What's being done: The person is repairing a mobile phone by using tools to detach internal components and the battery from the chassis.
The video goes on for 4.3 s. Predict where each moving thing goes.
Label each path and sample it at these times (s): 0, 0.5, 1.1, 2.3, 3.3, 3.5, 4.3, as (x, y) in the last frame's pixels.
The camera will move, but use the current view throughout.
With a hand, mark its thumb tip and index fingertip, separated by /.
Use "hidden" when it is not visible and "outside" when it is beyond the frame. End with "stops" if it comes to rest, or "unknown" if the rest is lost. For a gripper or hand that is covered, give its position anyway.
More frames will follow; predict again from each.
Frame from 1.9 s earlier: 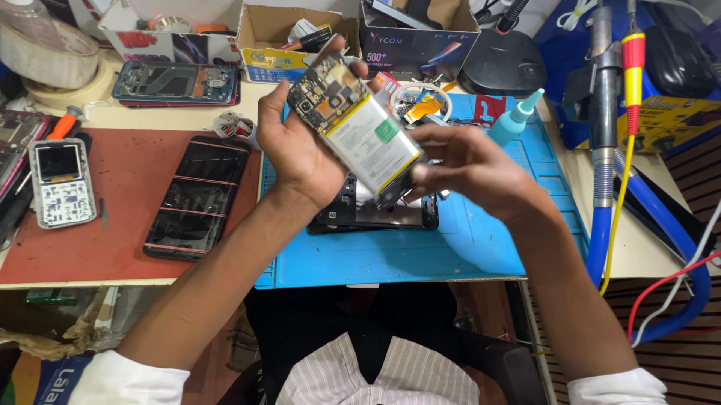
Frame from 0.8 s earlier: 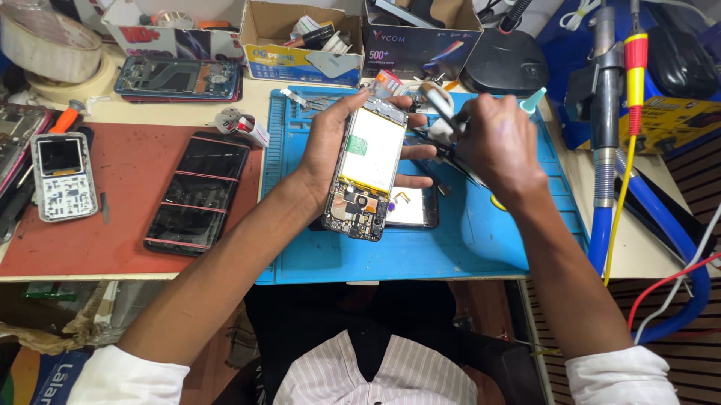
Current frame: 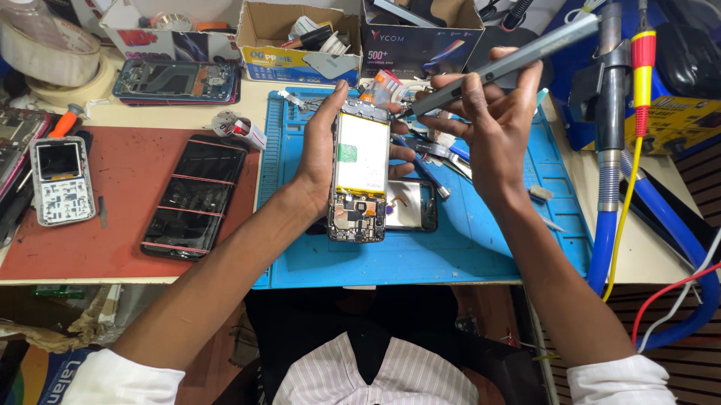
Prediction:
opened smartphone chassis with battery: (360, 171) (362, 175) (363, 176) (369, 181) stops
grey pen-style electric screwdriver: (498, 69) (502, 72) (502, 72) (506, 79) stops
left hand: (337, 83)/(401, 106) (342, 86)/(395, 115) (343, 88)/(398, 115) (350, 94)/(402, 123) stops
right hand: (472, 77)/(497, 53) (458, 87)/(490, 69) (458, 88)/(491, 69) (457, 92)/(485, 76) (455, 93)/(484, 82) stops

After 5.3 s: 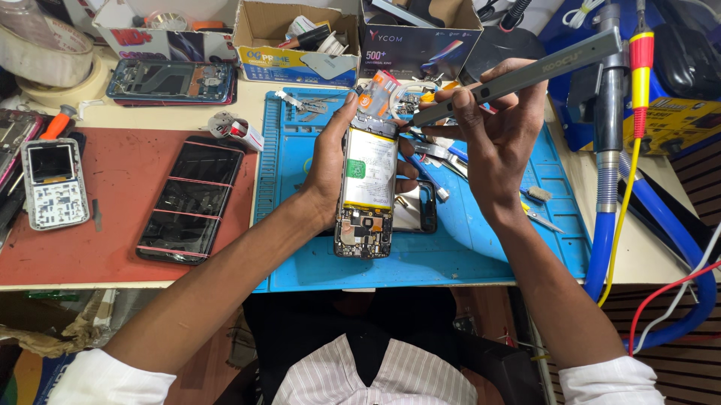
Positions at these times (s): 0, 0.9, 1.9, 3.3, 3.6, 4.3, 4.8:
opened smartphone chassis with battery: (367, 186) (369, 185) (369, 188) (345, 155) (346, 155) (356, 167) (361, 172)
grey pen-style electric screwdriver: (514, 80) (418, 125) (407, 138) (407, 138) (407, 138) (426, 157) (434, 112)
left hand: (346, 94)/(405, 124) (346, 95)/(414, 125) (352, 97)/(412, 128) (284, 78)/(351, 75) (287, 78)/(353, 78) (310, 80)/(378, 96) (324, 82)/(390, 101)
right hand: (460, 92)/(491, 80) (432, 157)/(440, 141) (416, 137)/(412, 124) (406, 184)/(404, 176) (404, 181)/(401, 175) (424, 169)/(434, 147) (441, 121)/(439, 122)

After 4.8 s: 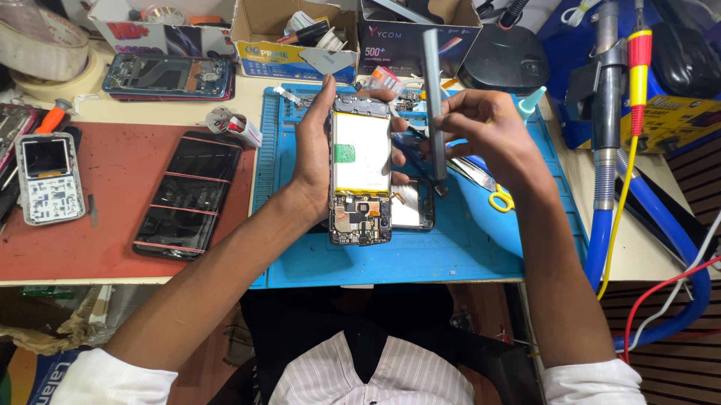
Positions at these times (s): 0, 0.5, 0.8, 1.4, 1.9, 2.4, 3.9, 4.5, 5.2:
opened smartphone chassis with battery: (362, 169) (361, 171) (364, 175) (366, 181) (366, 185) stops
grey pen-style electric screwdriver: (435, 109) (434, 92) (507, 62) (515, 75) (506, 84) (503, 89) (506, 89) stops
left hand: (324, 78)/(391, 97) (326, 80)/(383, 101) (331, 83)/(395, 106) (345, 89)/(402, 114) (347, 91)/(402, 119) (351, 93)/(401, 121) (355, 97)/(403, 125) stops
right hand: (442, 118)/(440, 119) (455, 94)/(421, 96) (493, 67)/(496, 54) (472, 83)/(494, 72) (454, 94)/(481, 83) (449, 96)/(473, 86) (451, 95)/(474, 90) stops

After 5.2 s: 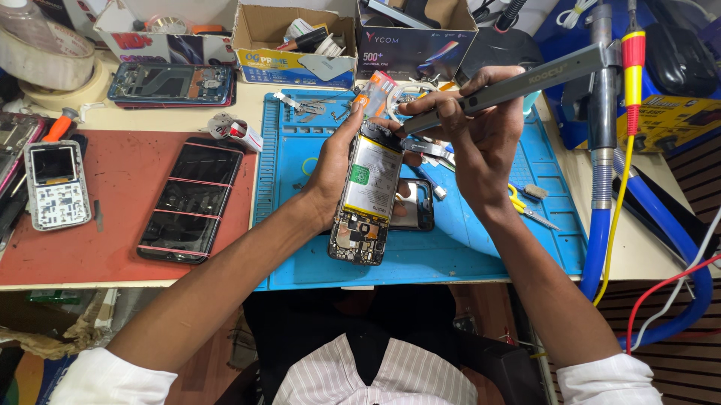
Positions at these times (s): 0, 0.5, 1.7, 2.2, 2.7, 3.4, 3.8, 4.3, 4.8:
grey pen-style electric screwdriver: (499, 92) (474, 46) (490, 89) (488, 91) (489, 94) (490, 93) (491, 94) (489, 96) (500, 92)
right hand: (449, 100)/(471, 95) (463, 86)/(465, 80) (450, 97)/(470, 87) (445, 100)/(464, 92) (444, 103)/(465, 92) (445, 102)/(465, 92) (443, 105)/(466, 95) (444, 103)/(467, 93) (457, 102)/(478, 88)

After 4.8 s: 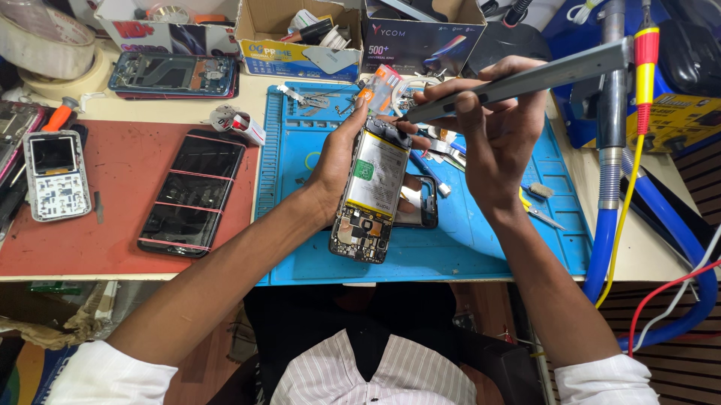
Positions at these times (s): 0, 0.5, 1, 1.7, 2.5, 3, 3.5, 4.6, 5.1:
grey pen-style electric screwdriver: (513, 85) (509, 87) (502, 89) (498, 95) (500, 91) (501, 90) (503, 89) (523, 83) (505, 93)
right hand: (467, 96)/(489, 81) (468, 96)/(487, 78) (459, 96)/(478, 85) (447, 103)/(470, 97) (450, 101)/(474, 91) (452, 100)/(475, 91) (454, 101)/(478, 90) (481, 88)/(502, 76) (463, 100)/(483, 87)

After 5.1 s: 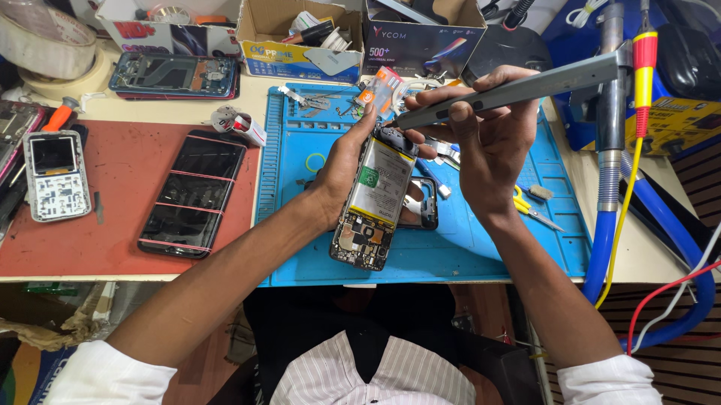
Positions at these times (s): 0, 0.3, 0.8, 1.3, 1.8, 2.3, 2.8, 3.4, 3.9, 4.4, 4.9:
grey pen-style electric screwdriver: (505, 94) (503, 95) (501, 97) (504, 98) (504, 97) (504, 99) (504, 98) (507, 96) (542, 74) (430, 124) (440, 124)
right hand: (463, 101)/(483, 89) (458, 103)/(480, 92) (452, 104)/(476, 95) (454, 103)/(479, 94) (454, 103)/(479, 94) (453, 104)/(478, 95) (454, 104)/(477, 93) (456, 103)/(480, 93) (492, 84)/(511, 62) (442, 146)/(445, 126) (459, 141)/(452, 135)

